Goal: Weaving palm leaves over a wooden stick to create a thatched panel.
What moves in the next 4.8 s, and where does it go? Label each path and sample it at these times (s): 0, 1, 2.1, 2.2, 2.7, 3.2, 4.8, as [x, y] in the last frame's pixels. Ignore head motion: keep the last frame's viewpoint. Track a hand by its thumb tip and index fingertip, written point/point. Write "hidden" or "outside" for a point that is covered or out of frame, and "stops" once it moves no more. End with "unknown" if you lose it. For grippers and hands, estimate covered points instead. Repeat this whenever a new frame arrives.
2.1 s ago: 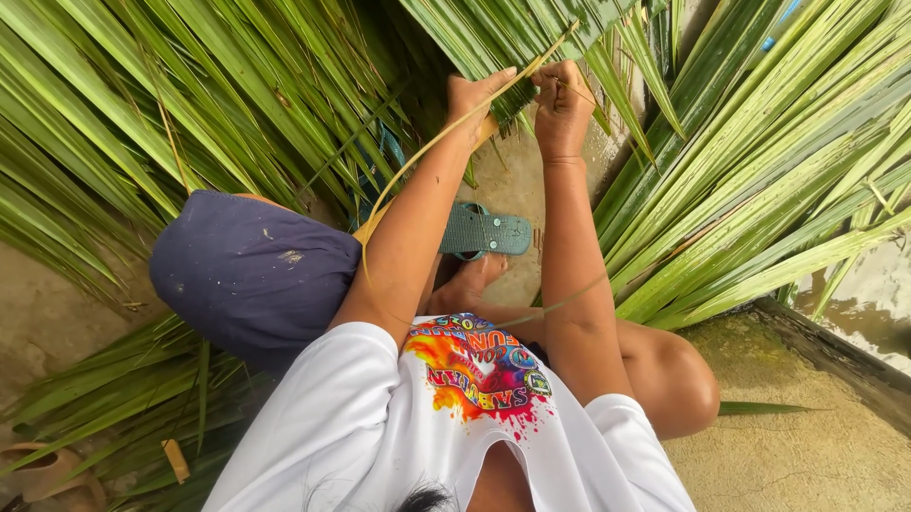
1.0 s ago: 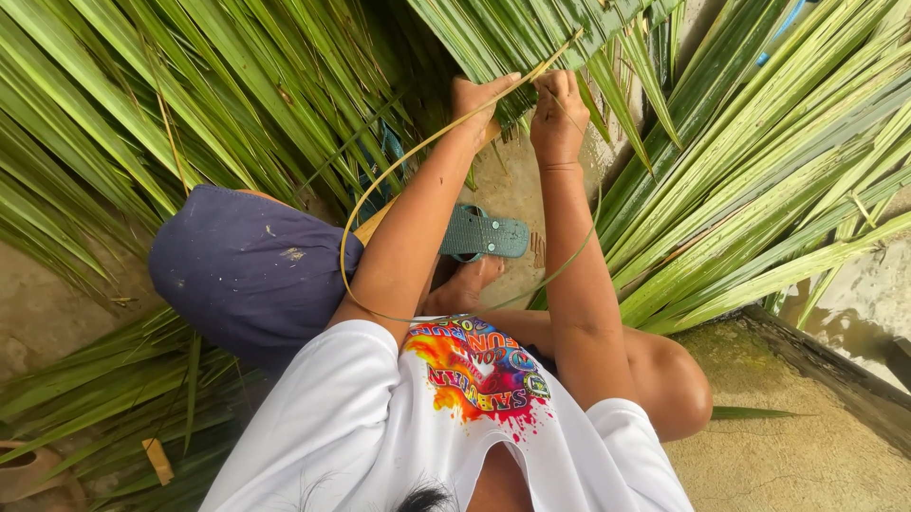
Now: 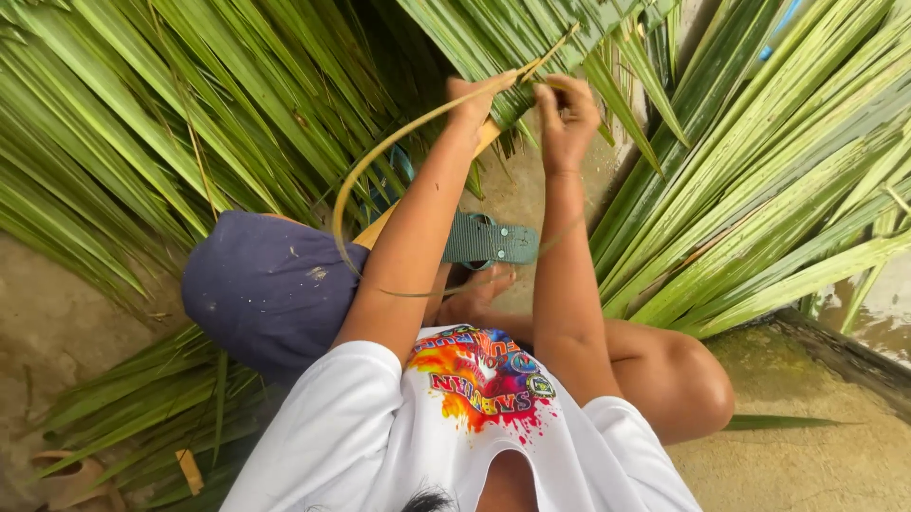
stitched palm leaf panel on a stick: [510, 31] [498, 34] [505, 41] [504, 40] [501, 39] [501, 37] outside
long thin binding strip: [339, 242] [381, 182] [351, 242] [349, 246] [354, 265] [371, 244] [612, 177]
left hand: [511, 71]/[501, 79] [503, 65]/[479, 82] [508, 74]/[491, 99] [509, 74]/[486, 103] [507, 73]/[488, 99] [504, 75]/[480, 101] [507, 75]/[480, 96]
right hand: [548, 85]/[550, 77] [539, 99]/[533, 104] [521, 89]/[521, 95] [519, 91]/[519, 97] [520, 101]/[521, 105] [528, 104]/[524, 111] outside/[866, 207]

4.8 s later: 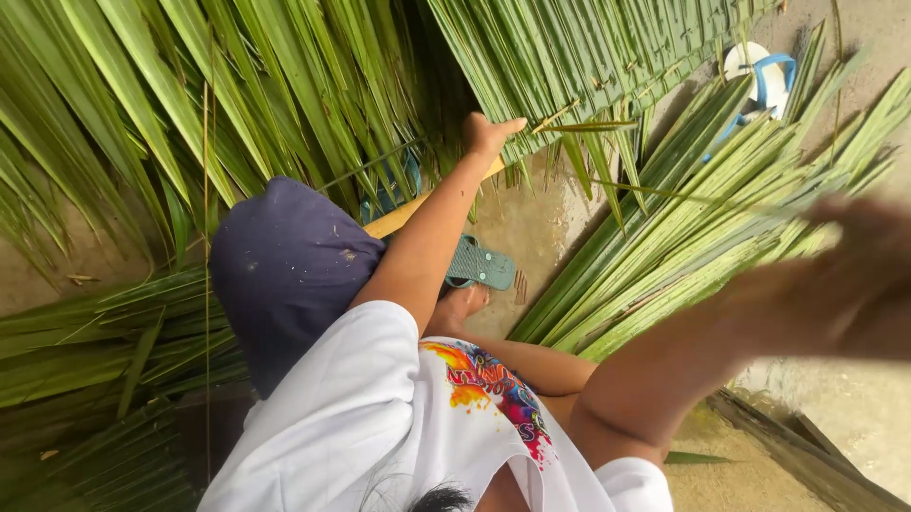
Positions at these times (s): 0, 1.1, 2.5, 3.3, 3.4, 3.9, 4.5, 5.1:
stitched palm leaf panel on a stick: [569, 54] [599, 17] [571, 65] [560, 78] [558, 75] [552, 77] [569, 70] [555, 72]
long thin binding strip: [669, 195] [543, 139] [597, 114] [612, 119] [610, 115] [648, 111] [600, 146] [631, 178]
left hand: [520, 119]/[492, 130] [510, 81]/[476, 96] [526, 110]/[506, 121] [526, 125]/[497, 137] [523, 129]/[500, 141] [519, 126]/[494, 140] [520, 129]/[512, 123] [520, 124]/[488, 133]
right hand: [899, 222]/[870, 233] [534, 41]/[533, 42] [580, 148]/[582, 140] [514, 177]/[531, 153] [529, 165]/[532, 151] [512, 169]/[511, 168] [507, 149]/[488, 188] [483, 188]/[478, 218]

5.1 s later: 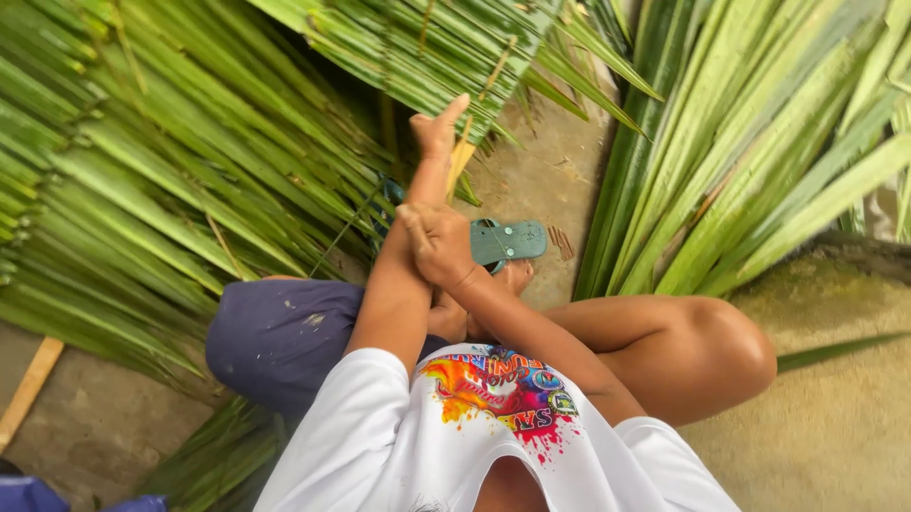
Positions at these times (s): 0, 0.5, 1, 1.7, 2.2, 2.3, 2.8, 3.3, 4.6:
stitched palm leaf panel on a stick: [427, 50] [442, 40] [458, 19] [481, 31] stops
long thin binding strip: [453, 178] [498, 159] stops
pair of long green palm leaves: hidden [730, 159] [730, 159] [730, 159] [730, 159] [730, 159] [743, 158] [734, 163] [601, 107]
left hand: [465, 94]/[444, 118] [439, 104]/[469, 154] [449, 104]/[475, 151] [423, 94]/[430, 101] [410, 89]/[419, 98] [410, 88]/[419, 97] [406, 98]/[415, 96] [416, 92]/[426, 95] [429, 137]/[429, 128]
right hand: [404, 209]/[420, 236] [653, 97]/[670, 89] [674, 160]/[693, 159] [704, 164]/[734, 177] [715, 167]/[722, 174] [697, 169]/[702, 174] [711, 169]/[765, 187] [732, 148]/[747, 143] [728, 154]/[722, 128]

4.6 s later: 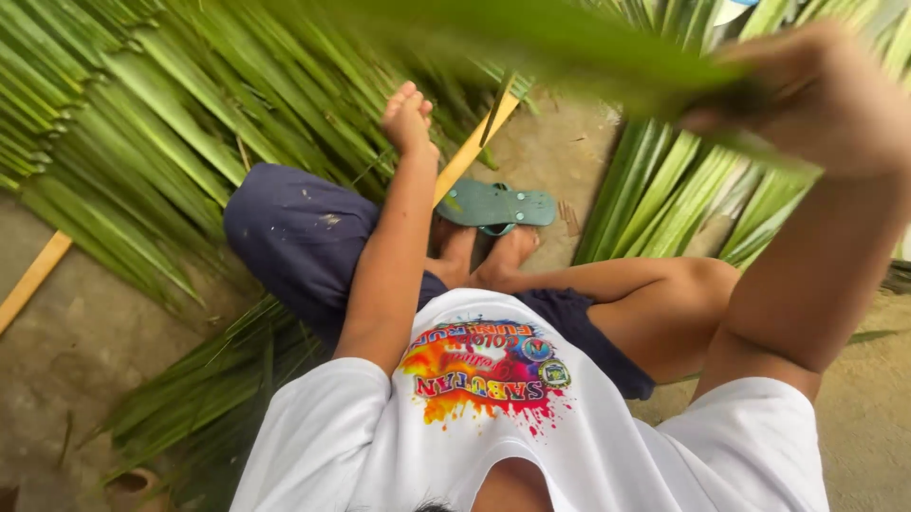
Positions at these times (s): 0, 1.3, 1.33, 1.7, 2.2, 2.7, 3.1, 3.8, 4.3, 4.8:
stitched palm leaf panel on a stick: outside outside outside outside outside outside [454, 1] [437, 68] [433, 11] [417, 41]
pair of long green palm leaves: [569, 50] [405, 105] [407, 105] [441, 105] [449, 97] [448, 92] [451, 97] [465, 115] [445, 103] [449, 109]
left hand: [410, 102]/[411, 93] [387, 98]/[401, 82] [389, 96]/[403, 82] [383, 94]/[404, 96] [434, 107]/[421, 100] [440, 106]/[420, 97] [437, 107]/[413, 93] [429, 96]/[420, 92] [440, 112]/[417, 120] [430, 111]/[418, 116]
right hand: [702, 120]/[697, 90] [454, 146]/[446, 126] [454, 140]/[446, 127] [475, 120]/[476, 112] [470, 118]/[478, 117] [467, 131]/[476, 127] [474, 127]/[478, 124] [474, 127]/[482, 115] [475, 138]/[481, 133] [465, 119]/[472, 117]

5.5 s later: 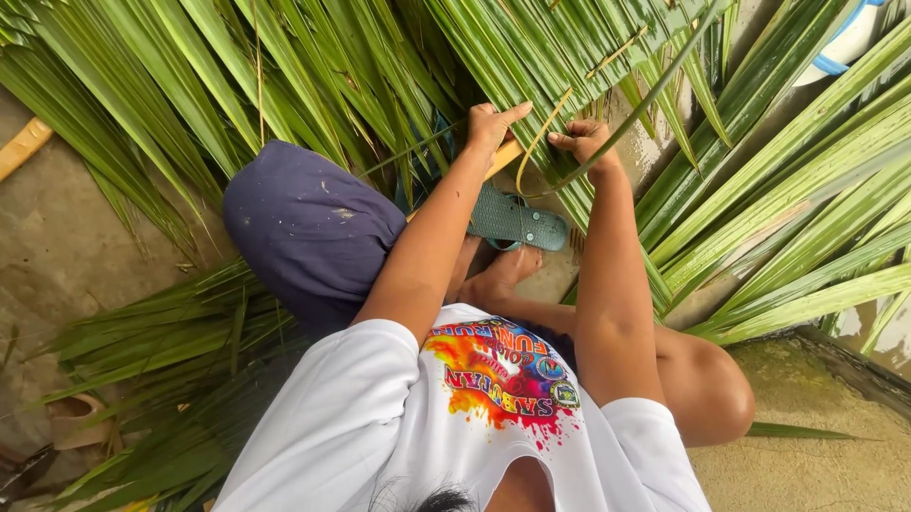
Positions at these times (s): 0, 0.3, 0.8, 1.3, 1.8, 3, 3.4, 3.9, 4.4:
stitched palm leaf panel on a stick: [569, 40] [564, 47] [552, 61] [552, 56] [549, 62] [562, 58] [565, 57] [564, 53] [561, 40]
pair of long green palm leaves: [534, 114] [533, 121] [532, 123] [538, 128] [537, 129] [547, 140] [548, 131] [528, 121] [510, 94]
left hand: [529, 106]/[513, 116] [527, 107]/[507, 115] [524, 97]/[489, 112] [529, 103]/[503, 117] [530, 109]/[516, 118] [536, 105]/[507, 124] [537, 102]/[503, 114] [534, 104]/[504, 118] [525, 92]/[537, 116]
right hand: [546, 139]/[558, 140] [540, 140]/[557, 143] [548, 132]/[554, 131] [553, 142]/[554, 137] [549, 139]/[555, 139] [538, 156]/[568, 139] [545, 149]/[568, 139] [546, 117]/[548, 126] [544, 108]/[557, 122]

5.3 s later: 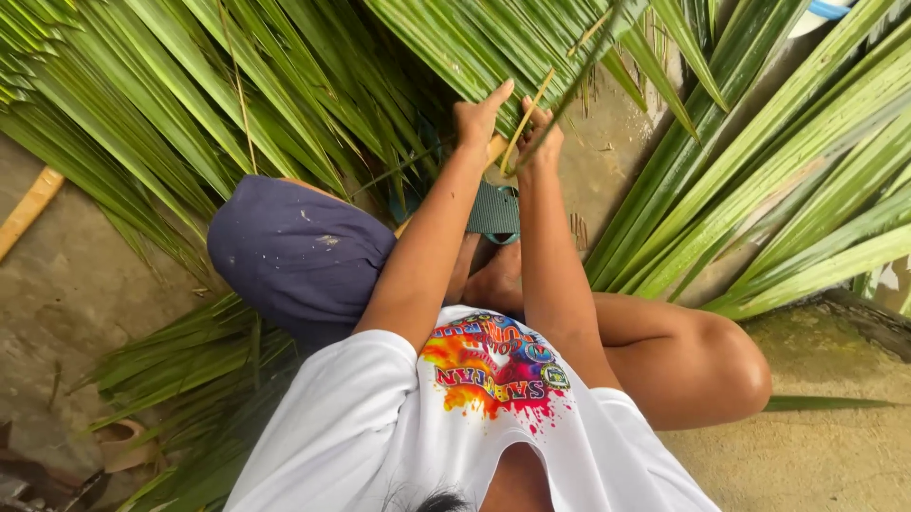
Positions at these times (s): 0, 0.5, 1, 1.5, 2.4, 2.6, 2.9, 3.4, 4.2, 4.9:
stitched palm leaf panel on a stick: [505, 40] [506, 42] [503, 43] [506, 42] [508, 43] [506, 43] [506, 44] [515, 48] [507, 48] [554, 13]
long thin binding strip: [552, 121] [552, 121] [563, 121] [558, 123] [590, 130] stops
left hand: [507, 86]/[489, 116] [507, 88]/[498, 112] [506, 82]/[480, 114] [514, 85]/[490, 119] [521, 92]/[488, 122] [520, 94]/[496, 120] [521, 91]/[495, 118] [524, 90]/[490, 113] [525, 90]/[492, 111] [524, 99]/[503, 98]
right hand: [530, 103]/[529, 104] [541, 96]/[532, 89] [524, 145]/[513, 143] [521, 143]/[511, 146] [551, 121]/[541, 127] [550, 119]/[541, 129] [549, 117]/[540, 127] [540, 124]/[537, 135] [535, 132]/[528, 134] [547, 97]/[567, 93]

